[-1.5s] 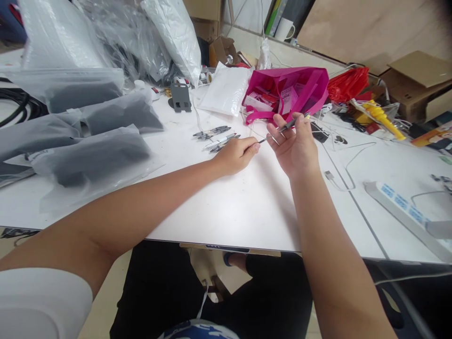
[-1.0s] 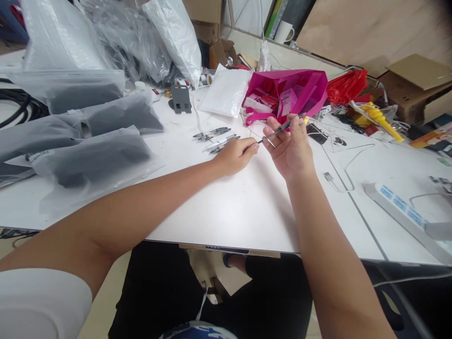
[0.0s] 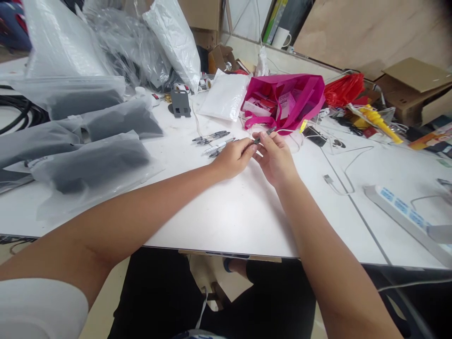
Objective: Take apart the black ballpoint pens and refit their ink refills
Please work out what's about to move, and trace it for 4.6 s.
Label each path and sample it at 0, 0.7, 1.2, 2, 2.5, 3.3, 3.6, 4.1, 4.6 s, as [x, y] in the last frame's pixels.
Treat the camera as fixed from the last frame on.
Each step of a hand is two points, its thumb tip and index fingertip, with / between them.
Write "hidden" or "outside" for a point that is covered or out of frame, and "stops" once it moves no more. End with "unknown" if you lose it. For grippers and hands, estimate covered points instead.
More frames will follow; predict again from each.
right hand: [261, 132]/[266, 142] [257, 134]/[261, 142] [281, 224]/[272, 235] [246, 260]/[244, 255] [247, 262]/[245, 254] [242, 259]/[246, 243] [242, 259]/[245, 240] [241, 259]/[244, 243] outside/[240, 324]

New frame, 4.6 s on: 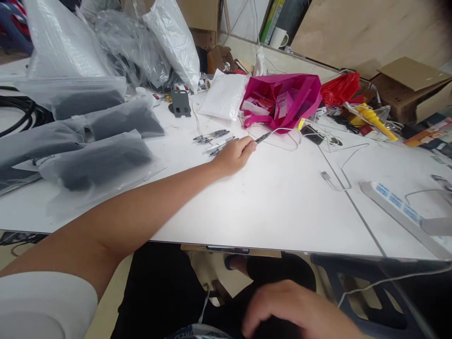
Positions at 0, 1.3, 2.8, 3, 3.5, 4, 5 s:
right hand: outside/[243, 312] [262, 129]/[263, 146] [264, 127]/[258, 142] [262, 127]/[261, 147] [263, 126]/[266, 149] [261, 128]/[264, 148] [267, 127]/[266, 145]

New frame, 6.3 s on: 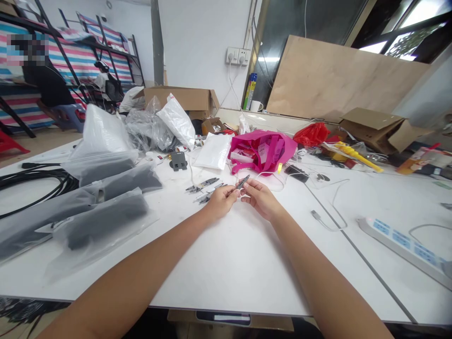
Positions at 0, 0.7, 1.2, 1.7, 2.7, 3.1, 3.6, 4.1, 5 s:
left hand: [243, 190]/[238, 198] [242, 190]/[238, 199] [240, 190]/[240, 198] [238, 190]/[238, 198] [239, 192]/[238, 200] [239, 192]/[239, 200] [239, 190]/[237, 195] [242, 189]/[242, 198] [233, 178]/[239, 179]
right hand: [243, 184]/[239, 184] [243, 183]/[240, 184] [242, 183]/[240, 183] [241, 185]/[238, 184] [244, 189]/[241, 184] [244, 188]/[242, 183] [243, 189]/[241, 184] [244, 188]/[243, 185] [233, 186]/[234, 197]

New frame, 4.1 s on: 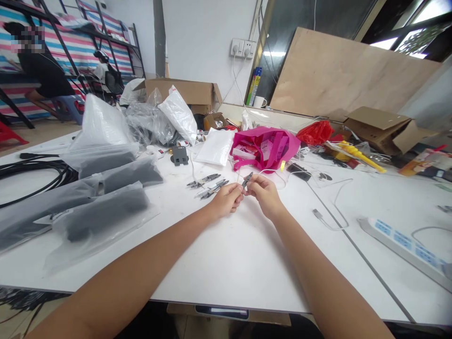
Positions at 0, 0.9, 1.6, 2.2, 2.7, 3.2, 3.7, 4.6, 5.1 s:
black ballpoint pen: [245, 183] [236, 180] [234, 179] [236, 179] stops
left hand: [244, 186]/[244, 194] [236, 174]/[242, 176] [237, 175]/[238, 180] [238, 173]/[239, 178] [237, 174]/[241, 177] [238, 175]/[242, 176] [238, 176]/[240, 180] [240, 180]/[239, 178] [240, 183]/[242, 180]
right hand: [247, 185]/[245, 182] [237, 182]/[237, 194] [232, 186]/[237, 194] [236, 180]/[241, 195] [234, 183]/[235, 195] [237, 181]/[242, 197] [234, 186]/[232, 193] [235, 187]/[233, 194] [240, 187]/[236, 197]

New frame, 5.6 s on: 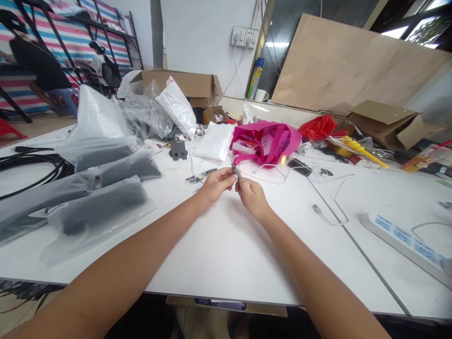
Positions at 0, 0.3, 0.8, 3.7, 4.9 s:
black ballpoint pen: [237, 175] [241, 177] [237, 174] outside [307, 231]
left hand: [241, 177]/[241, 175] [243, 179]/[243, 176] [241, 177]/[240, 176] outside [244, 198]/[240, 203]
right hand: [240, 181]/[238, 192] [235, 183]/[233, 192] [239, 181]/[235, 191] outside [289, 233]/[281, 241]

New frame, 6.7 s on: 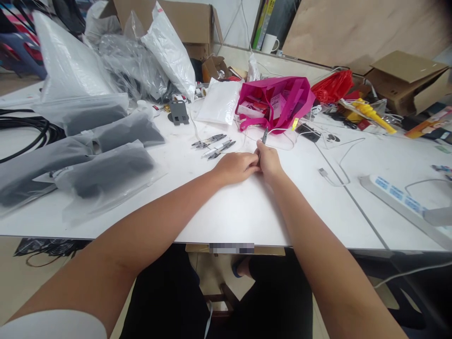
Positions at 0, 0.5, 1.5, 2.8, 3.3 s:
black ballpoint pen: [263, 141] [264, 142] [268, 148] [227, 146] hidden
left hand: [257, 168]/[252, 170] [258, 166]/[255, 167] [235, 139]/[229, 138] [248, 156]/[248, 161] [239, 144]/[228, 151]
right hand: [257, 142]/[256, 157] [257, 142]/[259, 155] [268, 153]/[265, 150] [251, 143]/[246, 147] [256, 146]/[267, 155]

